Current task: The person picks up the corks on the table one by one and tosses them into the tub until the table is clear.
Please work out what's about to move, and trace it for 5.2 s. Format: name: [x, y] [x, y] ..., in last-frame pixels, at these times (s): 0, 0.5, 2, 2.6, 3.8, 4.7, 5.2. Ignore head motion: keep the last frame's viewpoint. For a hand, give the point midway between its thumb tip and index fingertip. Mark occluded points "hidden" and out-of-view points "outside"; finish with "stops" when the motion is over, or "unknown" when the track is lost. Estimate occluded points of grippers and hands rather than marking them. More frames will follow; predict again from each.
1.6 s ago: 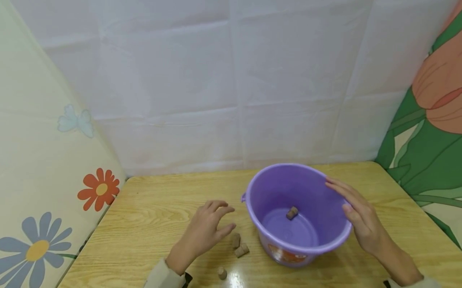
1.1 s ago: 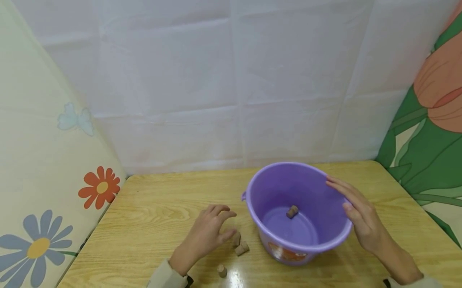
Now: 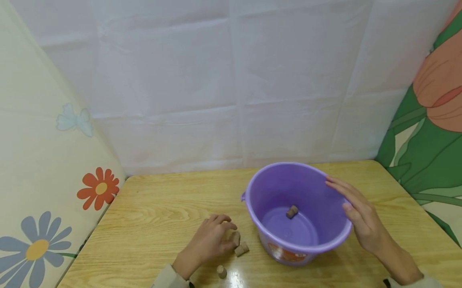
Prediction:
brown cork: [236, 238] [236, 239] [229, 202] [235, 192] [256, 195] [278, 209] [278, 209]
left hand: [237, 239] [236, 242] [229, 205] [235, 195] [256, 197] [261, 198] [248, 196]

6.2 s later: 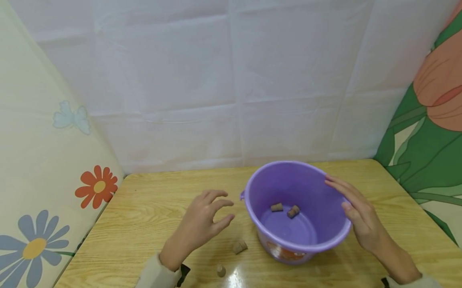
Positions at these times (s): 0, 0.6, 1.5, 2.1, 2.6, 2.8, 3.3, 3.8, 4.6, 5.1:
brown cork: [240, 246] [240, 246] [240, 246] [240, 246] [241, 246] [239, 248] [232, 226] [230, 205] [236, 189] [253, 191]
left hand: [235, 213] [235, 228] [234, 241] [236, 249] [237, 251] [236, 250] [226, 231] [224, 209] [232, 195] [247, 197]

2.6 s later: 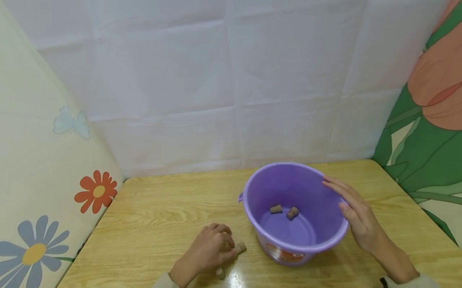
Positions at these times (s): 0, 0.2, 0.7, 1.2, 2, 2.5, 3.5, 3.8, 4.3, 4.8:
brown cork: [240, 248] [239, 250] [231, 228] [228, 207] [234, 191] [250, 193] [263, 193] [268, 210] stops
left hand: [236, 254] [235, 252] [226, 233] [223, 212] [231, 197] [245, 199] [258, 200] [262, 197] [255, 197] [243, 197]

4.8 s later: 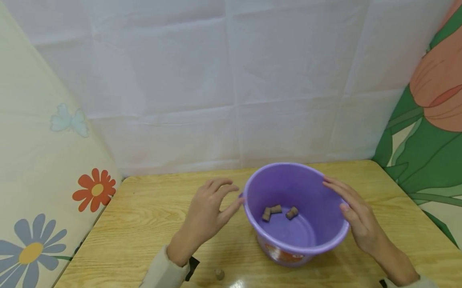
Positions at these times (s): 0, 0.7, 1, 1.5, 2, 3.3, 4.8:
left hand: [243, 198] [229, 205] [227, 212] [224, 225] [221, 236] [223, 271] [218, 263]

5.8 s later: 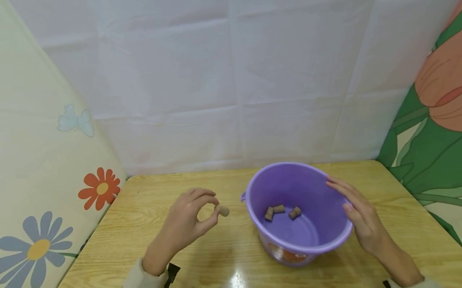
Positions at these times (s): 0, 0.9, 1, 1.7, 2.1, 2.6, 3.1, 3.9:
brown cork: [222, 210] [249, 193] [255, 195] [276, 200] [283, 204] [284, 210] [277, 222] [277, 222]
left hand: [219, 210] [244, 192] [251, 194] [274, 199] [282, 203] [285, 208] [286, 206] [281, 197]

